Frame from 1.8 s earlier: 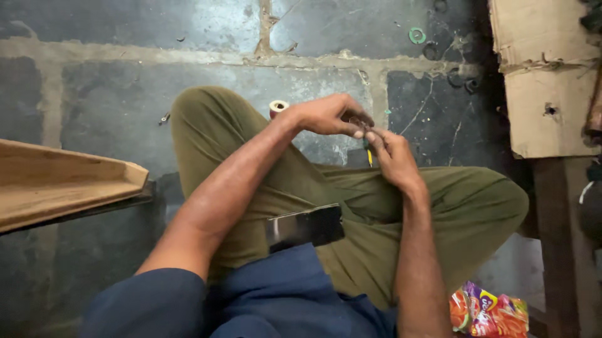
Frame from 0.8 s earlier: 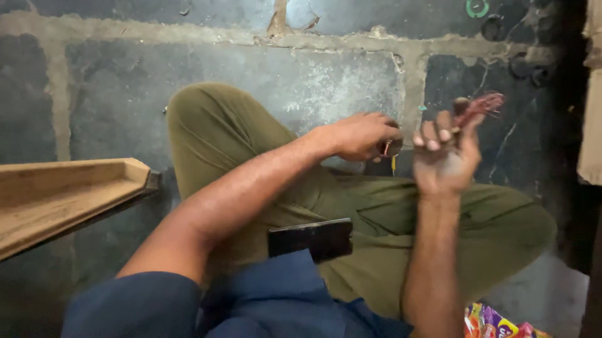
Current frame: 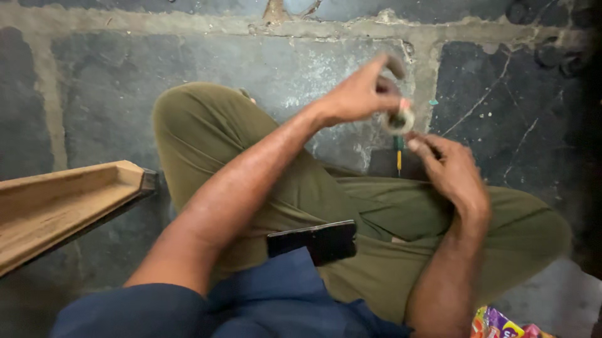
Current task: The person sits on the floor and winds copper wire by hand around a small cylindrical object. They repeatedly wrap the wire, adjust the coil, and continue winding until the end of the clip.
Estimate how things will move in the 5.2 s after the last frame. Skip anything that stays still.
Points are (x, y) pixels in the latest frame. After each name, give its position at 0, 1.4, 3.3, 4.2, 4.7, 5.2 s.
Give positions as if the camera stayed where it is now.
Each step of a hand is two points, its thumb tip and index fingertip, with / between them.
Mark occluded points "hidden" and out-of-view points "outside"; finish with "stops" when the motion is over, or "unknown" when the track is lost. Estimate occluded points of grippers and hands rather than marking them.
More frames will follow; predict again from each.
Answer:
spool of copper wire: (398, 118) (413, 94) (347, 80) (320, 60) stops
bundle of copper wire: (419, 141) (494, 140) hidden (486, 107) (547, 116) (478, 119)
left hand: (401, 106)/(401, 75) (412, 107)/(409, 84) (349, 75)/(344, 52) (429, 138)/(436, 128) (412, 131)/(412, 126) (416, 105)/(419, 95)
right hand: (409, 145)/(415, 137) (529, 144)/(472, 155) outside (492, 107)/(476, 98) (528, 116)/(514, 113) (484, 118)/(466, 122)

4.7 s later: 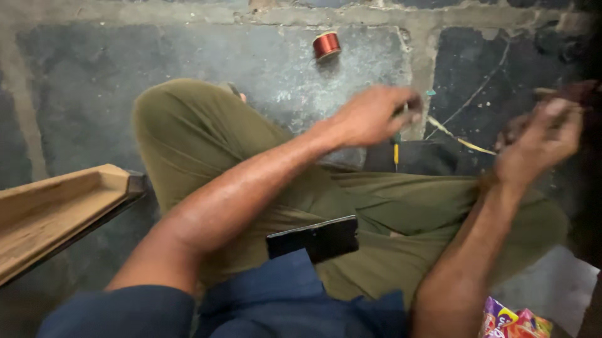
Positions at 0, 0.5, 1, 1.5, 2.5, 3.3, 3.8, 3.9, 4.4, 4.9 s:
bundle of copper wire: (560, 101) (486, 106) (502, 107) (383, 126) (410, 108) (436, 48) (405, 38) (405, 65) (419, 86) (416, 118)
left hand: (415, 120)/(414, 114) (420, 93)/(424, 81) (393, 144)/(404, 139) (389, 94)/(408, 73) (391, 101)/(401, 91) (414, 62)/(423, 39) (396, 46)/(415, 21) (396, 69)/(416, 50) (419, 88)/(419, 82) (406, 117)/(396, 109)
right hand: (539, 102)/(523, 99) (493, 105)/(472, 109) (531, 102)/(494, 92) (379, 131)/(386, 131) (404, 114)/(423, 112) (347, 129)/(375, 81) (393, 111)/(392, 99) (410, 102)/(411, 95) (424, 84)/(419, 94) (475, 91)/(468, 93)

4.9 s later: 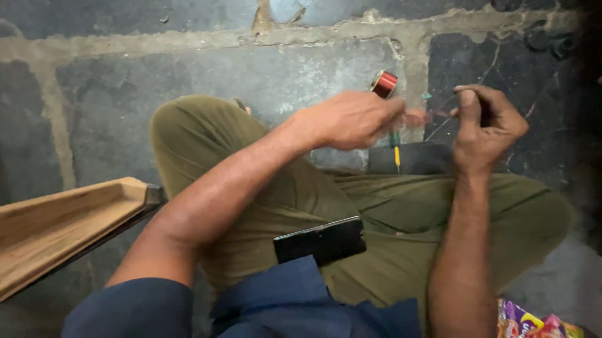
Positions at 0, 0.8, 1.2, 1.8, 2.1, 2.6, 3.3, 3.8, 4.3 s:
bundle of copper wire: (406, 118) (399, 105) (392, 147) (390, 80) (388, 117) (399, 104) (393, 142) (405, 130) (414, 104)
left hand: (397, 117)/(388, 111) (387, 110)/(391, 100) (379, 137)/(383, 128) (383, 91)/(385, 82) (377, 124)/(386, 110) (385, 102)/(385, 99) (383, 121)/(383, 115) (393, 114)/(391, 113) (391, 98)/(388, 97)
right hand: (460, 90)/(455, 92) (399, 121)/(398, 110) (413, 116)/(410, 116) (375, 126)/(374, 127) (397, 111)/(393, 116) (390, 117)/(385, 118) (404, 122)/(402, 125) (410, 115)/(405, 119) (389, 124)/(388, 120)

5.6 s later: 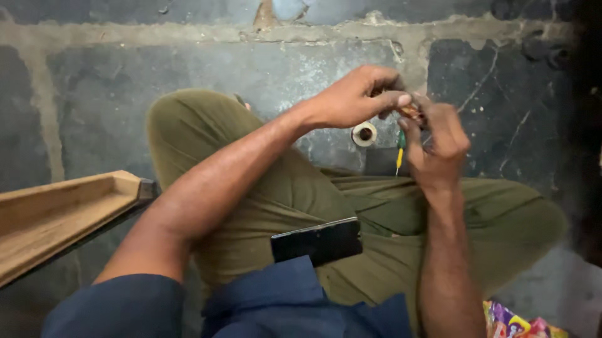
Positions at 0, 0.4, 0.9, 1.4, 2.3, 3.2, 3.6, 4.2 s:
bundle of copper wire: (410, 110) (456, 89) (392, 143) (463, 93) (440, 142) (402, 140) (392, 152) (467, 93)
left hand: (405, 97)/(401, 93) (403, 131)/(407, 123) (398, 100)/(405, 93) (395, 112)/(406, 110) (391, 112)/(403, 111) (394, 108)/(401, 104) (401, 114)/(406, 107) (400, 122)/(407, 117)
right hand: (408, 118)/(433, 98) (453, 104)/(451, 95) (428, 130)/(431, 126) (448, 119)/(447, 114) (449, 127)/(447, 123) (424, 138)/(420, 129) (434, 139)/(424, 141) (470, 107)/(476, 98)

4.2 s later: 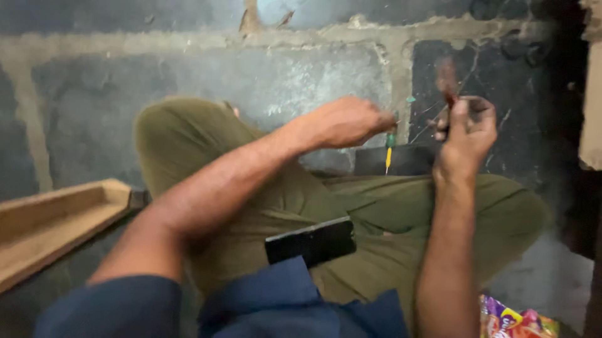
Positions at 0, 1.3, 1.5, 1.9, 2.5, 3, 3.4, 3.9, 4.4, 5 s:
bundle of copper wire: (450, 92) (382, 146) (429, 111) (414, 122) (390, 133) (406, 118) (406, 130) (387, 144) (419, 134) (412, 117)
left hand: (387, 122)/(394, 117) (386, 115)/(389, 108) (385, 111)/(393, 110) (387, 129)/(394, 120) (387, 101)/(387, 97) (391, 101)/(397, 96) (388, 104)/(393, 99) (384, 124)/(385, 117) (381, 117)/(393, 112) (381, 114)/(385, 110)
right hand: (453, 105)/(459, 96) (417, 136)/(417, 131) (419, 121)/(424, 117) (413, 120)/(418, 120) (393, 139)/(394, 110) (410, 117)/(411, 115) (416, 124)/(409, 116) (400, 143)/(396, 137) (418, 127)/(412, 119) (406, 121)/(407, 115)

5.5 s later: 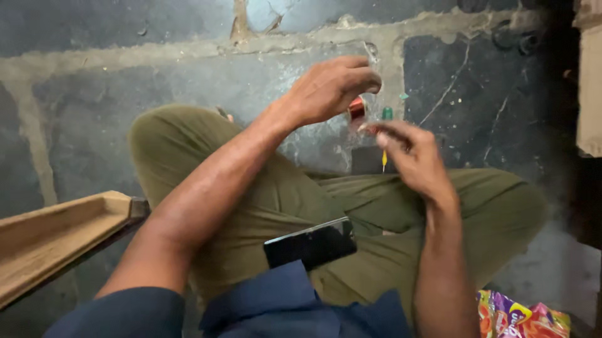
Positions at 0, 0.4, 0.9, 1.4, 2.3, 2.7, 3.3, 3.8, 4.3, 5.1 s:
bundle of copper wire: (378, 131) (383, 129) (381, 125) (402, 133) (448, 85) (444, 89) (388, 119) (408, 103) (376, 105) (362, 64)
left hand: (364, 100)/(374, 88) (371, 103)/(375, 97) (371, 103)/(376, 94) (372, 97)/(377, 94) (372, 109)/(385, 104) (375, 117)/(385, 110) (379, 116)/(387, 99) (390, 101)/(398, 86) (359, 101)/(366, 89) (351, 73)/(357, 61)
right hand: (396, 124)/(393, 115) (395, 124)/(392, 119) (400, 123)/(395, 118) (410, 122)/(403, 113) (428, 106)/(431, 93) (441, 100)/(438, 99) (385, 127)/(386, 121) (403, 120)/(413, 87) (404, 97)/(403, 97) (365, 111)/(362, 111)

